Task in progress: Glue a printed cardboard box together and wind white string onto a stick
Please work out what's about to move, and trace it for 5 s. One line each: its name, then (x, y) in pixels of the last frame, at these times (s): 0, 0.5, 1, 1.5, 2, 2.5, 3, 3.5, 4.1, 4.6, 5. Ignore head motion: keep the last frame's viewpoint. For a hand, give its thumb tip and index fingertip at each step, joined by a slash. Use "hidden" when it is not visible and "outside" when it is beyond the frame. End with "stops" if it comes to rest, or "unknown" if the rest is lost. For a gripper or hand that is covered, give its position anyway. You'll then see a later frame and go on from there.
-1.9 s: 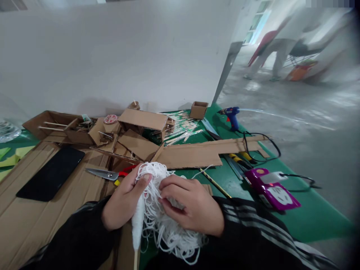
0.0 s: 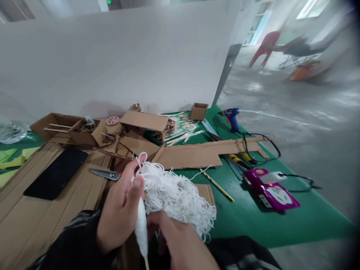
wooden stick wound with white string: (141, 225) (172, 202) (165, 189) (165, 194) (168, 192) (178, 192) (166, 194) (164, 192) stops
tangled bundle of white string: (175, 199) (173, 215) stops
left hand: (142, 175)/(143, 158) (125, 210)/(131, 194) (150, 238)/(151, 262) (108, 193)/(110, 230) (146, 216)/(141, 245) (145, 197)/(133, 229) (135, 189)/(147, 186) (135, 190)/(145, 183) (137, 191)/(148, 182) stops
right hand: outside/(143, 233) (190, 220)/(187, 212) (191, 194)/(183, 189) (195, 192)/(192, 199) (189, 195)/(182, 189) (200, 199)/(203, 206) (198, 200)/(196, 200) (198, 198)/(196, 202) (203, 194)/(199, 201) stops

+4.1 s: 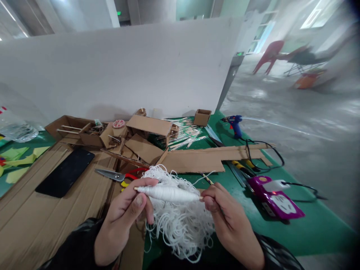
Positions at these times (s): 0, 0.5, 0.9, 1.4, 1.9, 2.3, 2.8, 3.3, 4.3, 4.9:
wooden stick wound with white string: (170, 194) (170, 193) (169, 193) (168, 192) (167, 190) (169, 189) (171, 194) (174, 205) (188, 204) (190, 201)
tangled bundle of white string: (179, 214) (179, 214) (179, 214) (179, 214) (179, 214) (179, 214) (173, 218) (172, 225) (170, 221) (172, 220)
left hand: (145, 191)/(154, 184) (144, 190)/(155, 184) (142, 190)/(154, 182) (142, 191)/(153, 179) (143, 190)/(154, 181) (148, 189)/(156, 181) (157, 205)/(162, 184) (169, 213)/(178, 199) (168, 216)/(162, 214) (167, 231)/(166, 241)
right hand: (206, 197)/(202, 205) (209, 196)/(204, 204) (207, 197)/(203, 204) (204, 199)/(199, 202) (206, 198)/(202, 196) (205, 196)/(203, 198) (206, 192)/(203, 201) (173, 210)/(169, 198) (174, 188)/(174, 200) (177, 184)/(179, 199)

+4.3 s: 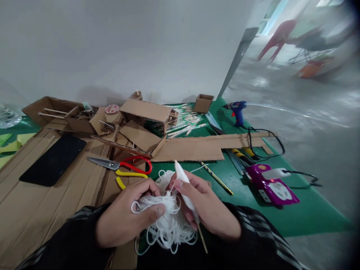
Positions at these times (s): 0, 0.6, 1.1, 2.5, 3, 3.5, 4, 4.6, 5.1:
wooden stick wound with white string: (187, 194) (189, 190) (196, 189) (188, 192) (190, 190) (193, 199) (197, 163) (179, 167) (168, 195)
tangled bundle of white string: (168, 214) (169, 211) (166, 209) (166, 214) (166, 214) (167, 207) (172, 204) (172, 208) (168, 211)
left hand: (165, 207)/(159, 203) (164, 220)/(163, 231) (150, 208)/(157, 219) (169, 197)/(165, 200) (165, 201)/(157, 199) (153, 186)/(157, 191) (147, 186)/(150, 200) (164, 173)/(167, 181) (165, 174)/(175, 168)
right hand: (173, 177)/(172, 189) (176, 173)/(178, 188) (179, 181)/(178, 186) (168, 196)/(173, 196) (170, 203)/(177, 197) (183, 179)/(182, 190) (190, 160)/(188, 160) (176, 173)/(163, 169) (172, 188)/(160, 192)

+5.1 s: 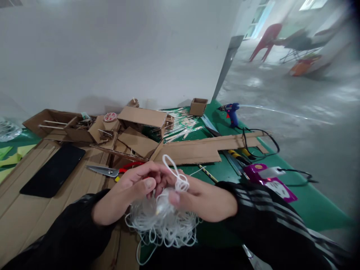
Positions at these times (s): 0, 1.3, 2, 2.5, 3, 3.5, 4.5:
wooden stick wound with white string: (164, 200) (109, 206) (151, 197) (182, 185) (170, 198) (167, 194) (158, 187)
tangled bundle of white string: (165, 215) (170, 210) stops
left hand: (159, 179)/(171, 173) (108, 190)/(114, 188) (131, 180)/(138, 165) (144, 192)/(144, 216) (148, 190)/(149, 215) (145, 195)/(148, 212) (133, 181)/(140, 171)
right hand: (167, 192)/(157, 197) (168, 170)/(160, 161) (155, 218)/(154, 212) (191, 196)/(193, 192) (190, 205)/(190, 206) (194, 201)/(190, 206) (190, 202)/(188, 198)

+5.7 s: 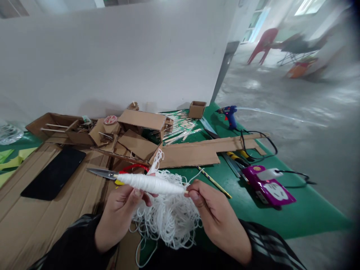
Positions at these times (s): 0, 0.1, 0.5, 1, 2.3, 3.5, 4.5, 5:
wooden stick wound with white string: (152, 184) (152, 184) (153, 184) (149, 193) (144, 191) (133, 194) (131, 205) (132, 200)
left hand: (143, 186)/(153, 193) (144, 185)/(153, 195) (146, 189)/(154, 191) (149, 197)/(155, 183) (150, 196)/(155, 187) (160, 201)/(157, 191) (160, 213)/(163, 206) (160, 211)/(163, 203)
right hand: (191, 190)/(188, 202) (190, 193)/(186, 201) (192, 192)/(188, 197) (189, 195)/(188, 207) (189, 196)/(187, 200) (180, 196)/(178, 204) (164, 202)/(152, 195) (192, 201)/(187, 211)

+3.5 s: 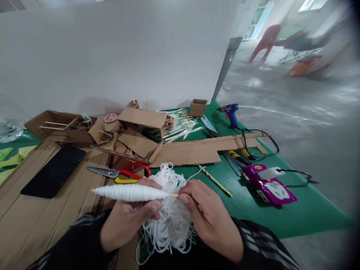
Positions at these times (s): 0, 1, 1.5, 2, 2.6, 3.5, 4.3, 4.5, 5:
wooden stick wound with white string: (133, 193) (131, 203) (133, 199) (132, 189) (126, 198) (124, 184) (130, 182) (134, 171) (140, 160)
tangled bundle of white string: (169, 212) (168, 215) (167, 213) (167, 213) (167, 213) (167, 213) (164, 213) (166, 213) (166, 225)
left hand: (160, 200)/(157, 189) (161, 212)/(164, 204) (161, 210)/(164, 201) (157, 199)/(159, 193) (156, 196)/(156, 191) (156, 191)/(155, 186) (160, 200)/(159, 190) (160, 200)/(159, 198) (156, 199)/(156, 203)
right hand: (181, 195)/(179, 202) (165, 201)/(153, 194) (194, 200)/(189, 210) unknown

